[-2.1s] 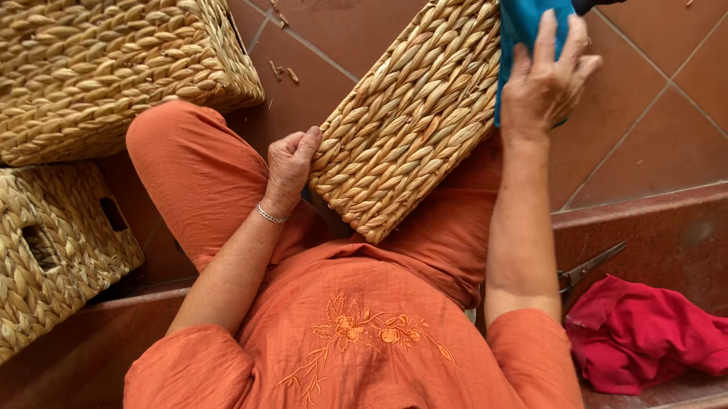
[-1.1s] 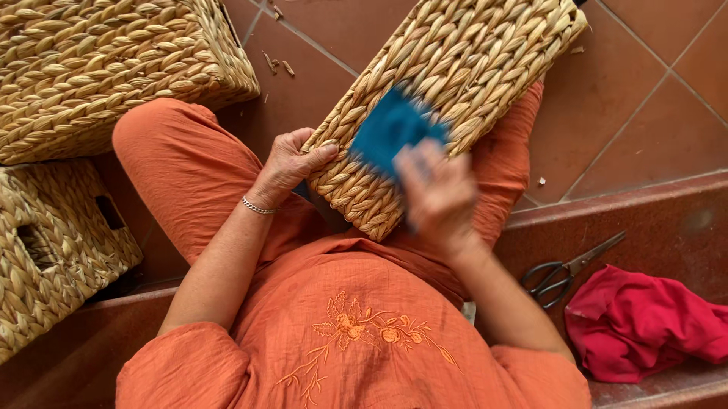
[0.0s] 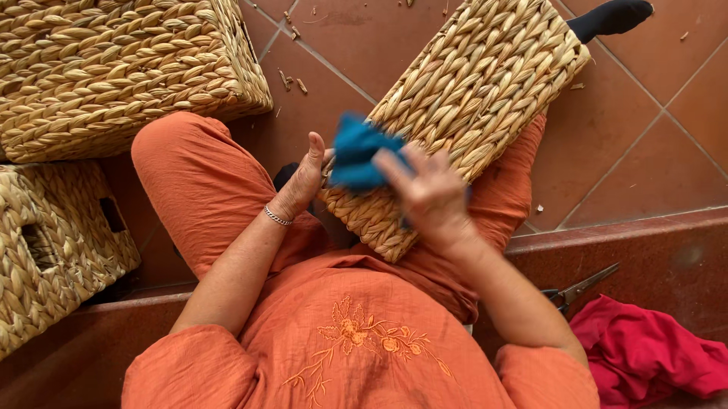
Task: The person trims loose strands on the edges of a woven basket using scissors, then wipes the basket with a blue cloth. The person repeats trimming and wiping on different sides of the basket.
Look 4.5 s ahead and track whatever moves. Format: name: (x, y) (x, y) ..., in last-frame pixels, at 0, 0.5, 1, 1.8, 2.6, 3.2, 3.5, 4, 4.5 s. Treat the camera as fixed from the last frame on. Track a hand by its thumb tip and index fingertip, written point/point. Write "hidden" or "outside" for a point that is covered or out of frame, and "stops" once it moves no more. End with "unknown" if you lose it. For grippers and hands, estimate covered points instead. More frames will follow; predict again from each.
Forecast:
woven rectangular basket: (457, 116) (439, 123) (449, 115) (446, 123) (426, 127) (393, 82) (381, 87) (411, 97) (382, 94)
blue cloth: (366, 157) (464, 72) (515, 86) (501, 127) (453, 144) (330, 183) (450, 24) (550, 37) (545, 37)
left hand: (314, 135)/(357, 162) (335, 147)/(348, 164) (348, 144)/(366, 151) (338, 155)/(347, 169) (322, 129)/(334, 146) (267, 80)/(275, 95) (268, 72)/(276, 82) (279, 159)/(292, 149) (231, 99)/(243, 84)
right hand: (404, 169)/(385, 154) (463, 109)/(480, 84) (517, 119)/(535, 87) (498, 157)/(520, 123) (467, 165)/(477, 142) (354, 190)/(347, 177) (453, 58)/(488, 23) (557, 23)/(561, 10) (552, 12)/(558, 13)

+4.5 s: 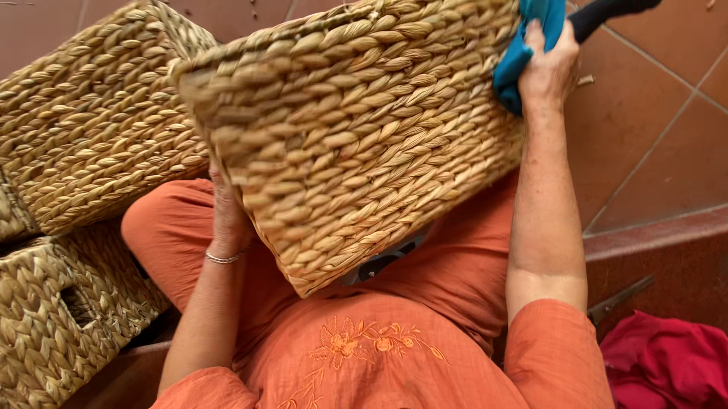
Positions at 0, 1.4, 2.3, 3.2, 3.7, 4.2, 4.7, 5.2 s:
blue cloth: (529, 48) (369, 132) (415, 137) (331, 174) (487, 98) (262, 147) (437, 54) (368, 33)
left hand: (209, 169)/(226, 145) (230, 178)/(229, 145) (230, 172)/(224, 138) (229, 172)/(228, 137) (237, 170)/(229, 138) (221, 175)/(232, 148) (232, 169)/(222, 140) (239, 168)/(229, 137)
right hand: (532, 22)/(541, 19) (367, 171)/(381, 140) (406, 165)/(420, 135) (339, 221)/(353, 180) (477, 110)/(496, 81) (291, 185)/(283, 152) (418, 73)/(443, 43) (377, 63)/(384, 27)

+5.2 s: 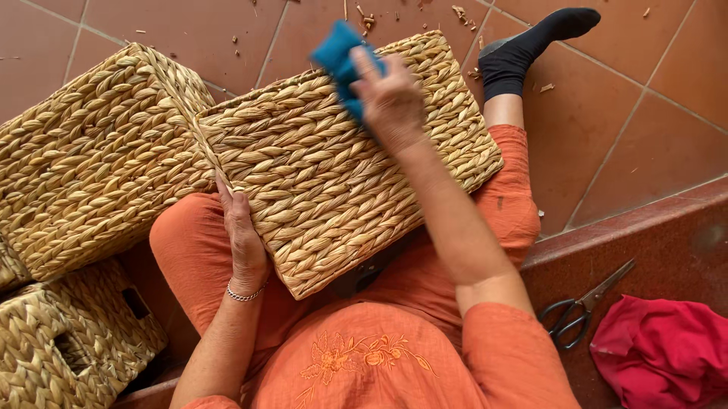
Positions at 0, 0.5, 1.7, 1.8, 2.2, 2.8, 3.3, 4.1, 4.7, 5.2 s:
woven rectangular basket: (347, 165) (342, 162) (344, 168) (340, 171) (339, 161) (338, 111) (395, 159) (392, 128) (385, 132) (373, 144)
blue cloth: (346, 62) (404, 149) (361, 196) (432, 160) (485, 152) (527, 118) (571, 76) (305, 162) (289, 213) (494, 87)
left hand: (235, 194)/(222, 167) (226, 197)/(217, 171) (223, 199)/(215, 174) (231, 204)/(215, 174) (335, 271)/(264, 239) (274, 186)/(188, 122) (257, 185)/(217, 152) (257, 177)/(251, 164) (244, 175)/(248, 164) (245, 176)/(252, 165)
right hand: (356, 87)/(360, 56) (392, 168)/(408, 141) (376, 210)/(381, 182) (434, 169)/(448, 138) (489, 137)/(506, 120) (537, 109)/(518, 96) (570, 60)/(575, 37) (351, 181)/(336, 159) (319, 235)/(307, 211) (480, 96)/(508, 62)

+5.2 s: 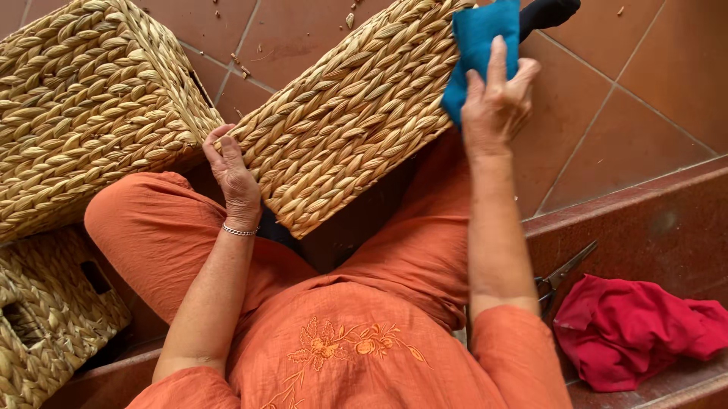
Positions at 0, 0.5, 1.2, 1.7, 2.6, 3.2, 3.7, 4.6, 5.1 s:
woven rectangular basket: (358, 114) (370, 105) (373, 101) (348, 122) (352, 134) (368, 133) (364, 108) (347, 82) (346, 90)
blue cloth: (483, 48) (323, 161) (297, 207) (456, 82) (414, 48) stops
black-handled scissors: (553, 281) (553, 281) (553, 281) (553, 281) (550, 284) (559, 289) (432, 225) (384, 151) (384, 169)
left hand: (223, 139)/(230, 129) (220, 138)/(230, 127) (220, 134)/(229, 124) (228, 132)/(229, 122) (352, 195)/(358, 188) (313, 172)/(300, 153) (305, 187)/(291, 154) (303, 175)/(275, 129) (308, 195)/(245, 141)
right hand: (465, 72)/(494, 37) (356, 187)/(340, 169) (306, 243)/(281, 232) (448, 87)/(467, 52) (526, 296)/(546, 293) (539, 275)/(557, 274) (429, 231)/(452, 199) (405, 167)/(408, 133) (399, 185)/(405, 148)

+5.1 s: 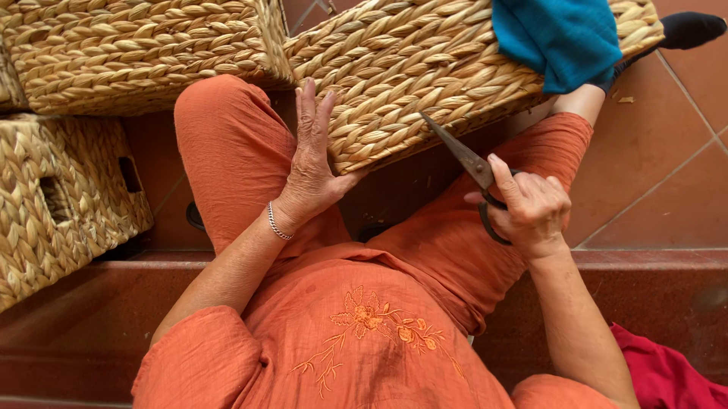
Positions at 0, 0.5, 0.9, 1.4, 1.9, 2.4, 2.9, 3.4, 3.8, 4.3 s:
woven rectangular basket: (455, 68) (469, 89) (465, 80) (465, 80) (465, 80) (465, 80) (463, 78) (470, 83) stops
black-handled scissors: (480, 174) (483, 223) (435, 263) (406, 255) (380, 244) (390, 237) (419, 236) (418, 236) (418, 229) (405, 230)
left hand: (368, 169)/(327, 93) (357, 200)/(349, 180) (351, 183)/(350, 182) (348, 184)/(352, 182) (345, 189)/(341, 186) (322, 172)/(323, 174) (330, 156)/(326, 137) (347, 142)/(350, 134) (342, 135)/(345, 132) (341, 143)/(344, 133)
right hand: (467, 188)/(491, 152) (471, 246)/(489, 203) (451, 284)/(438, 243) (432, 263)/(410, 263) (400, 246)/(390, 243) (400, 246)/(396, 241) (443, 263)/(425, 227) (435, 256)/(419, 231) (439, 256)/(418, 227) (440, 250)/(398, 232)

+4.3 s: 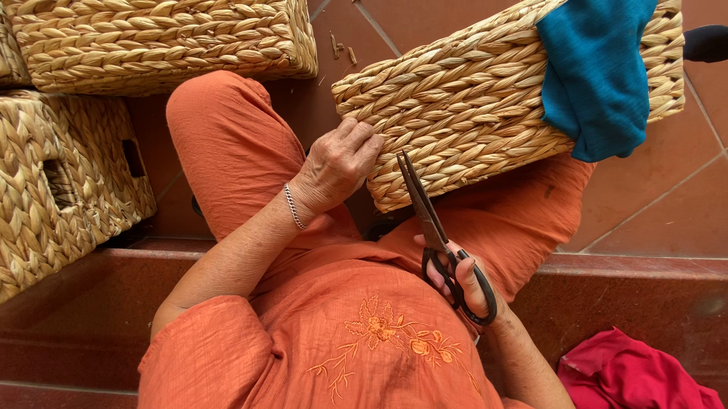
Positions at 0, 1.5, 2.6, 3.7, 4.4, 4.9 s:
blue cloth: (596, 74) (596, 74) (633, 96) (476, 197) (624, 124) (696, 61)
black-handled scissors: (437, 241) (458, 231) (562, 319) (575, 334) stops
left hand: (373, 146)/(377, 137) (336, 96)/(338, 97) (546, 97)/(626, 82) (432, 178)/(435, 141) (367, 115)/(355, 75) (369, 114)/(354, 77)
right hand: (472, 263)/(420, 238) (495, 250)/(432, 230) (545, 313)/(574, 322) (470, 204)/(472, 171) (543, 160)/(579, 143) (655, 71)/(712, 54)

